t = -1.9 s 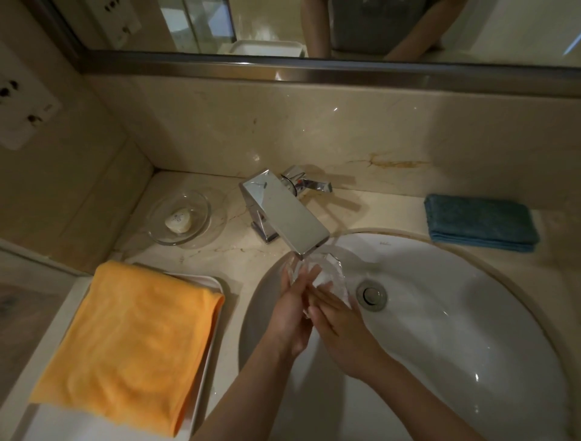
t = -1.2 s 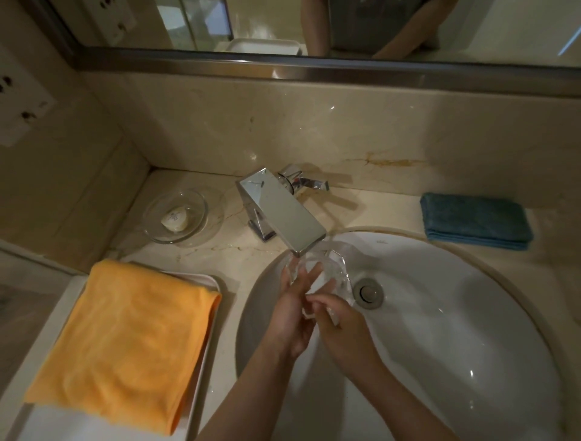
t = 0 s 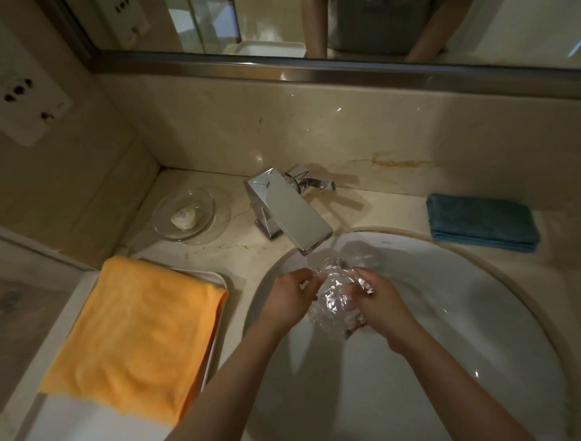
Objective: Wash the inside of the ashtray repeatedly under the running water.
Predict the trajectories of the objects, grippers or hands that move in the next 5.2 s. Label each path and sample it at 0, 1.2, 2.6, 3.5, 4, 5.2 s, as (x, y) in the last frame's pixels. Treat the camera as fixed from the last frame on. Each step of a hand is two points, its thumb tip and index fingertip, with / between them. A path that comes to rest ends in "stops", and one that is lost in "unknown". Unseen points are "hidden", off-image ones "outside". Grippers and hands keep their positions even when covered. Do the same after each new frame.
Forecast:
clear glass ashtray: (338, 298) (313, 293) (320, 284) (324, 288) (333, 283) (333, 279)
left hand: (322, 272)/(318, 289) (316, 267)/(314, 254) (304, 259)/(325, 255) (318, 288)/(323, 264) (315, 284)/(329, 261) (312, 281)/(329, 252)
right hand: (348, 285)/(335, 271) (316, 283)/(307, 261) (314, 302)/(309, 269) (329, 268)/(318, 268) (340, 265)/(337, 276) (337, 256)/(330, 271)

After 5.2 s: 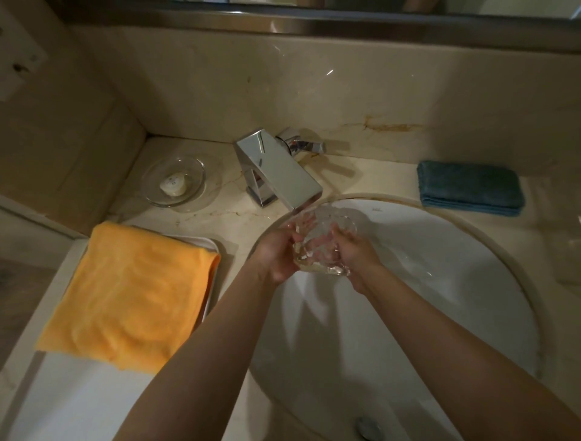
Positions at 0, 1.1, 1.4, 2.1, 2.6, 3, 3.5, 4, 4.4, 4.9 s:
clear glass ashtray: (324, 244) (314, 260) (319, 257) (318, 271) (317, 247) (316, 240) (319, 249) (319, 249) (314, 251) (321, 245)
left hand: (303, 245)/(320, 217) (312, 246)/(318, 238) (315, 242)/(324, 236) (314, 235)/(310, 251) (309, 224)/(322, 224) (310, 223)/(314, 221) (308, 249)/(305, 246) (300, 257)/(316, 239) (309, 239)/(314, 235) (308, 239)/(312, 239)
right hand: (328, 222)/(321, 238) (321, 227)/(310, 239) (326, 224)/(315, 240) (317, 247)/(317, 237) (321, 229)/(320, 225) (296, 254)/(292, 246) (324, 248)/(320, 238) (339, 251)/(323, 237) (338, 267)/(318, 236) (343, 165)/(337, 138)

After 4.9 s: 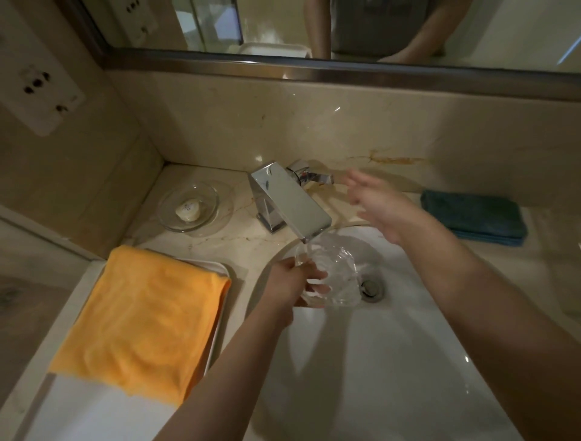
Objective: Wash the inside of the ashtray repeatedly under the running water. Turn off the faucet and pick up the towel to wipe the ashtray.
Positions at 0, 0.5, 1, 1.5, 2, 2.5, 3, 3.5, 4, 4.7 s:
clear glass ashtray: (329, 271) (318, 272) (326, 277) (334, 294) (342, 310) (299, 342) (254, 335) (241, 328) (269, 340) (238, 342)
orange towel: (145, 322) (145, 322) (145, 322) (145, 322) (145, 322) (145, 322) (141, 316) (131, 349) (139, 334) (132, 350)
left hand: (316, 266)/(320, 265) (313, 285)/(321, 281) (318, 286)/(326, 283) (321, 290)/(327, 275) (310, 318)/(331, 280) (248, 332)/(240, 305) (163, 349)/(154, 325) (84, 292)/(81, 283) (176, 365)/(172, 304) (218, 322)/(239, 295)
right hand: (350, 195)/(344, 169) (320, 170)/(313, 157) (326, 183)/(319, 159) (336, 299)/(331, 288) (360, 305)/(342, 285) (311, 318)/(306, 328) (261, 317)/(256, 322) (248, 316)/(244, 309) (275, 334)/(271, 323) (218, 329)/(230, 295)

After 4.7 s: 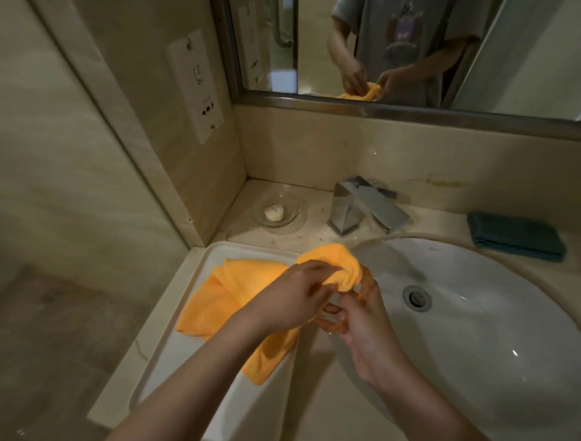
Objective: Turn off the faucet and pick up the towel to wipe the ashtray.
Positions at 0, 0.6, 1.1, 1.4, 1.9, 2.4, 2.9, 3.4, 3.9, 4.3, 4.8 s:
clear glass ashtray: (343, 300) (329, 263) (317, 240) (307, 235) (319, 231) (317, 257) (321, 257) (324, 260) (319, 245) (324, 232) (319, 248)
orange towel: (259, 300) (272, 311) (277, 306) (283, 308) (277, 302) (257, 286) (262, 287) (260, 276) (257, 276) (276, 293) (273, 296)
left hand: (335, 279)/(345, 264) (314, 243)/(309, 258) (311, 234)/(315, 256) (309, 238)/(315, 251) (314, 235)/(330, 230) (306, 265)/(320, 262) (315, 273)/(322, 274) (296, 279)/(293, 302) (303, 258)/(299, 242) (301, 232)/(306, 243) (304, 240)/(329, 242)
right hand: (329, 287)/(335, 265) (325, 279)/(330, 237) (305, 256)/(319, 213) (301, 257)/(306, 217) (309, 238)/(312, 207) (324, 219)/(296, 242) (314, 206)/(301, 222) (313, 228)/(310, 235) (313, 212)/(305, 210) (314, 206)/(321, 193) (304, 225)/(306, 214)

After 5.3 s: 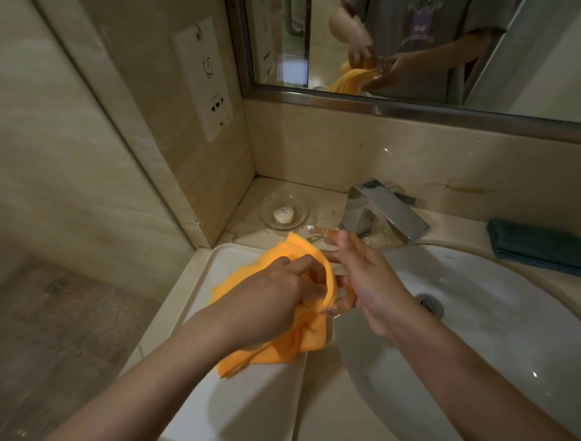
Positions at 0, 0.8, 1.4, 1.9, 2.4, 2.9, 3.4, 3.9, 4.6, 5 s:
clear glass ashtray: (329, 270) (333, 262) (326, 261) (338, 264) (326, 293) (326, 306) (319, 297) (320, 296) (316, 296) (321, 281)
orange towel: (272, 305) (272, 290) (270, 274) (257, 283) (269, 293) (275, 318) (277, 315) (266, 313) (250, 318) (262, 301)
left hand: (296, 288)/(335, 291) (297, 264)/(337, 238) (291, 290)/(340, 272) (210, 270)/(242, 261) (284, 237)/(300, 232) (317, 286)/(322, 249) (311, 259)/(318, 236) (312, 271)/(326, 248) (280, 288)/(317, 255) (288, 246)/(305, 238)
right hand: (344, 229)/(320, 230) (340, 223)/(325, 223) (340, 214)/(321, 223) (353, 227)/(336, 224) (313, 263)/(302, 254) (301, 286)/(289, 288) (304, 284)/(293, 277) (309, 285)/(301, 278) (307, 283)/(307, 287) (312, 268)/(308, 274)

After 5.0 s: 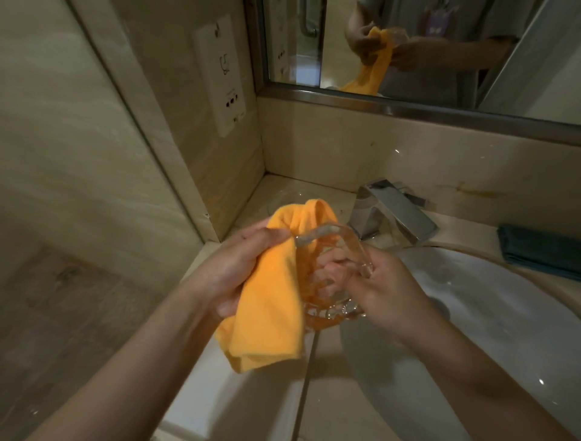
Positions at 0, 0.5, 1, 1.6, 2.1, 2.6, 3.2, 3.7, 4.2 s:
clear glass ashtray: (329, 275) (327, 250) (334, 237) (337, 218) (315, 235) (332, 244) (336, 241) (353, 218) (337, 244)
orange towel: (271, 291) (286, 282) (288, 290) (290, 289) (271, 283) (288, 285) (285, 288) (307, 286) (284, 269)
left hand: (298, 239)/(314, 232) (273, 203)/(299, 211) (291, 231)/(303, 214) (277, 222)/(318, 230) (261, 222)/(269, 212) (269, 229)/(310, 234) (289, 247)/(287, 254) (302, 239)/(311, 223) (300, 232)/(301, 201)
right hand: (320, 262)/(316, 267) (322, 237)/(314, 234) (334, 229)/(324, 225) (342, 214)/(333, 213) (315, 246)/(308, 233) (351, 218)/(333, 224) (359, 216)/(343, 207) (375, 211)/(349, 207) (349, 211)/(332, 241)

